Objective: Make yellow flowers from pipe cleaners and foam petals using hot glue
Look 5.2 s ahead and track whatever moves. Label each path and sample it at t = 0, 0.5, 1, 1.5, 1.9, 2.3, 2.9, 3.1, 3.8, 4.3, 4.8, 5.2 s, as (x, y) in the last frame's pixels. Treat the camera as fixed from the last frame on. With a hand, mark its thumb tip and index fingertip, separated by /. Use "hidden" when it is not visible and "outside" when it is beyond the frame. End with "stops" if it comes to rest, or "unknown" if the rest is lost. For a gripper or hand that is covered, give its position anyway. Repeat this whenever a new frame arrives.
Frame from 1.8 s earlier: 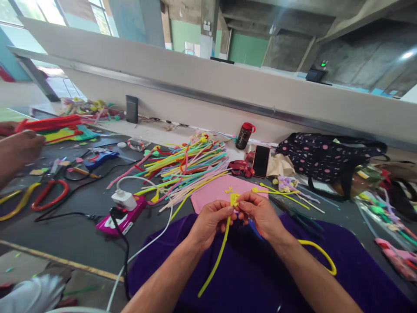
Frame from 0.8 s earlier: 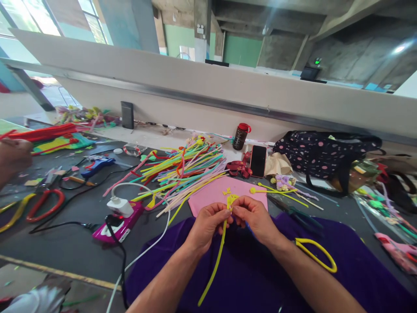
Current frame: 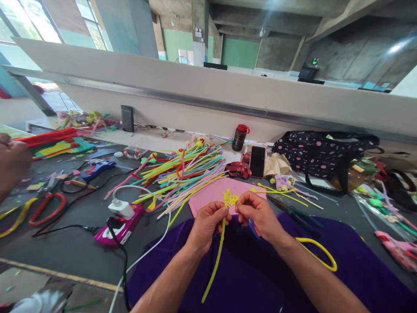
yellow pipe cleaner flower stem: (220, 250) (221, 253) (222, 254) (223, 254) (221, 255) (217, 254) (209, 257) (209, 255) (210, 254) (209, 256) stops
left hand: (229, 208)/(229, 212) (231, 210)/(231, 214) (233, 212)/(231, 218) (233, 211)/(232, 217) (230, 210)/(229, 219) (231, 212)/(229, 221) (235, 219)/(232, 224) (235, 218)/(233, 224) (236, 219)/(234, 224) (236, 220)/(235, 225) (237, 219)/(235, 224) (231, 215)/(229, 222)
right hand: (238, 208)/(238, 208) (233, 213)/(234, 211) (234, 212)/(234, 215) (235, 211)/(234, 215) (235, 210)/(234, 211) (239, 212)/(238, 216) (245, 207)/(246, 210) (246, 207)/(246, 209) (247, 210)/(246, 213) (244, 213)/(244, 216) (243, 213)/(242, 215) (249, 205)/(242, 207)

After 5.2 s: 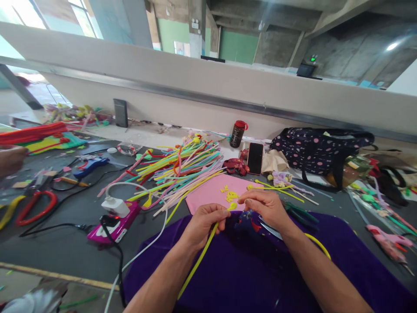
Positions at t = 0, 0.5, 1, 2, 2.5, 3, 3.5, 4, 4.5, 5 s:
yellow pipe cleaner flower stem: (204, 251) (203, 251) (205, 253) (222, 250) (221, 252) (243, 246) (246, 247) (245, 247) (252, 249) (252, 248)
left hand: (229, 212)/(227, 219) (229, 215)/(229, 221) (232, 219)/(232, 226) (228, 211)/(226, 214) (233, 213)/(227, 222) (224, 208)/(224, 203) (228, 217)/(228, 209) (229, 218)/(228, 212) (226, 213)/(223, 208) (226, 212)/(224, 212)
right hand: (246, 201)/(239, 204) (242, 215)/(237, 200) (238, 224)/(231, 214) (232, 209)/(230, 207) (233, 211)/(235, 217) (232, 214)/(233, 218) (232, 219)/(232, 223) (231, 219)/(233, 224) (235, 217)/(234, 219) (234, 217)/(232, 219)

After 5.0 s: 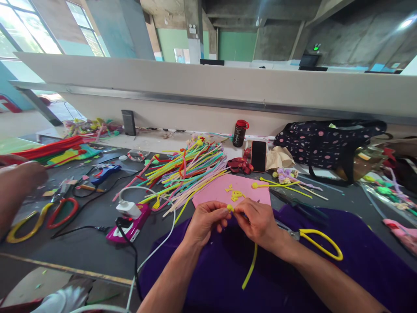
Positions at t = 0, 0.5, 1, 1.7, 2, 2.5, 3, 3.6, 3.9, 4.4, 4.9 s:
yellow pipe cleaner flower stem: (256, 244) (257, 243) (256, 241) (255, 243) (242, 244) (216, 251) (217, 260) (212, 263) (207, 266) (206, 265) (197, 264)
left hand: (229, 210)/(228, 210) (229, 210)/(228, 211) (232, 212)/(230, 209) (233, 213)/(230, 212) (236, 214)/(233, 211) (234, 214)/(230, 220) (238, 218)/(232, 222) (238, 216)/(234, 223) (236, 216)/(233, 223) (235, 215)/(232, 222) (238, 220)/(233, 226)
right hand: (238, 214)/(236, 217) (236, 214)/(235, 217) (235, 213)/(236, 216) (236, 214)/(235, 217) (236, 208)/(237, 210) (235, 214)/(233, 209) (241, 205)/(236, 203) (240, 204)/(235, 208) (245, 200)/(242, 213) (243, 214)/(235, 200) (243, 220)/(235, 214)

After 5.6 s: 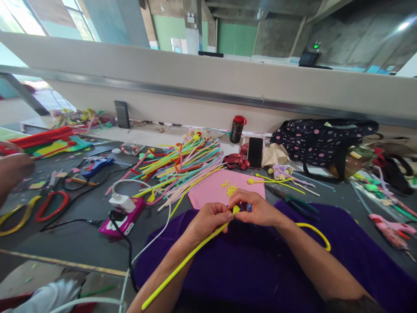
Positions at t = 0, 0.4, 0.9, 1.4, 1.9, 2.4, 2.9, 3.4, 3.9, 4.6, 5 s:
yellow pipe cleaner flower stem: (190, 256) (210, 252) (208, 250) (211, 250) (211, 250) (212, 250) (215, 248) (223, 247) stops
blue hot glue gun: (248, 210) (248, 210) (248, 210) (247, 218) (266, 199) (258, 203) (275, 207) (271, 220) (266, 223) stops
left hand: (234, 216)/(229, 221) (228, 205)/(226, 211) (226, 203)/(224, 208) (226, 203)/(224, 208) (227, 203)/(225, 208) (226, 202)/(224, 208) (226, 201)/(226, 209) (227, 204)/(225, 207) (230, 207)/(229, 211) stops
right hand: (238, 215)/(230, 212) (238, 199)/(235, 196) (245, 192)/(245, 202) (251, 237)/(253, 219) (271, 215)/(271, 199) (262, 217)/(262, 199) (283, 215)/(266, 208) (272, 232)/(255, 234) (266, 236)/(252, 234) stops

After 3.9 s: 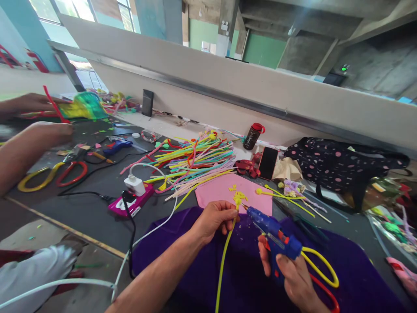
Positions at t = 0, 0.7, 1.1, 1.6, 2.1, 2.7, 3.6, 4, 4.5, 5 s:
yellow pipe cleaner flower stem: (223, 256) (224, 253) (224, 253) (224, 252) (224, 252) (223, 252) (218, 242) stops
blue hot glue gun: (277, 237) (277, 237) (277, 237) (273, 237) (275, 237) (276, 237) (256, 234) (249, 233) (248, 238) (248, 238)
scissors with yellow and red handles: (308, 265) (308, 265) (308, 265) (308, 265) (308, 265) (308, 265) (308, 265) (308, 265) (300, 256) (303, 257)
left hand: (240, 212)/(237, 216) (240, 214)/(237, 216) (240, 214)/(237, 216) (239, 213)/(237, 215) (241, 214)/(237, 216) (240, 214)/(237, 216) (231, 201)/(228, 205) (227, 198)/(226, 203) (229, 200)/(228, 205) (231, 201)/(229, 206)
right hand: (274, 252)/(259, 246) (274, 251)/(260, 246) (273, 250)/(258, 248) (270, 252)/(257, 248) (271, 251)/(258, 251) (272, 253)/(260, 255) unknown

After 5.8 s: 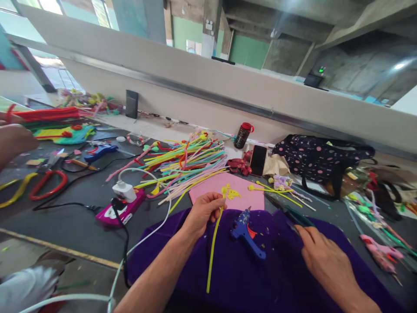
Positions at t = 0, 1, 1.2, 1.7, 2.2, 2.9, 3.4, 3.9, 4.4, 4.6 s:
scissors with yellow and red handles: (317, 250) (352, 260) (352, 260) (352, 260) (352, 260) (352, 260) hidden hidden hidden hidden
small yellow foam petal: hidden hidden (240, 197) (241, 192) (231, 198) (227, 201) (228, 199) (227, 202) (233, 196) (231, 198)
right hand: (308, 243)/(296, 228) (247, 191)/(244, 192) (244, 195)/(243, 197) (243, 192)/(242, 194) (233, 199)/(232, 198) (231, 202)/(229, 204) (233, 196)/(229, 200) (229, 204)/(230, 204) (236, 197)/(238, 198) (234, 201)/(232, 202)

